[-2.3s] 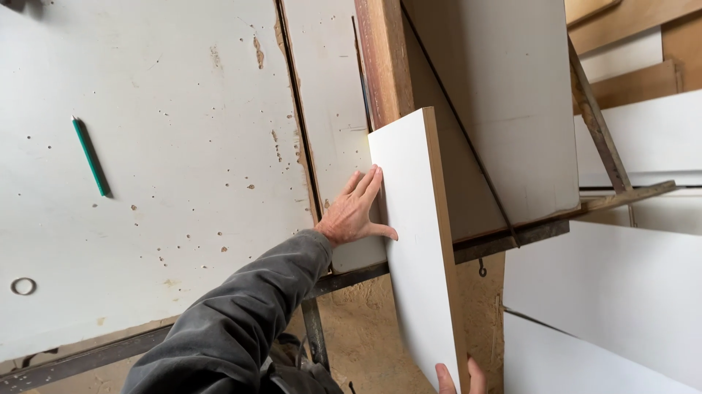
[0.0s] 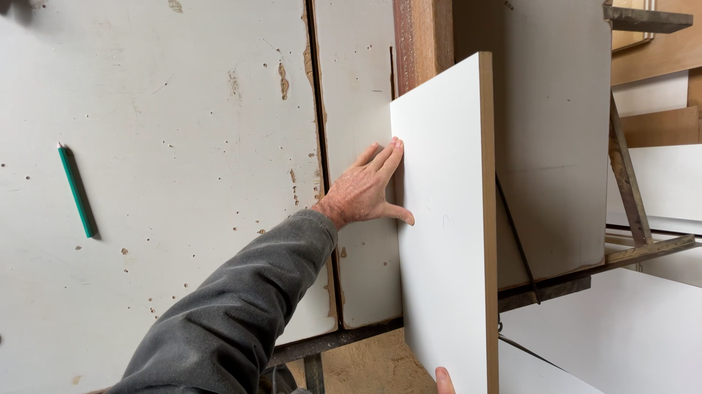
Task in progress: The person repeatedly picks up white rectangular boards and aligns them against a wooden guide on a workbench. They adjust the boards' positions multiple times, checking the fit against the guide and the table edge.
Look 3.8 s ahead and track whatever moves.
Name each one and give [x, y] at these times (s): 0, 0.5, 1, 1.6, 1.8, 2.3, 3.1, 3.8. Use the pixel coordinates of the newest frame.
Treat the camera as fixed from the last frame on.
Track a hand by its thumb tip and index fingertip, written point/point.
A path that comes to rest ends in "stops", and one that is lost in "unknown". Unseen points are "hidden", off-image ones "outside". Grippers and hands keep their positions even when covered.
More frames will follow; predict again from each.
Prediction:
white rectangular board: [444, 230] [448, 207] [445, 168] [443, 136] [444, 123] [445, 100] [446, 78] [447, 74]
left hand: [411, 228]/[395, 143] [410, 218]/[395, 128] [409, 215]/[397, 125] [406, 210]/[394, 119] [406, 199]/[393, 108] [404, 195]/[393, 100] [405, 193]/[395, 99] [408, 189]/[398, 102]

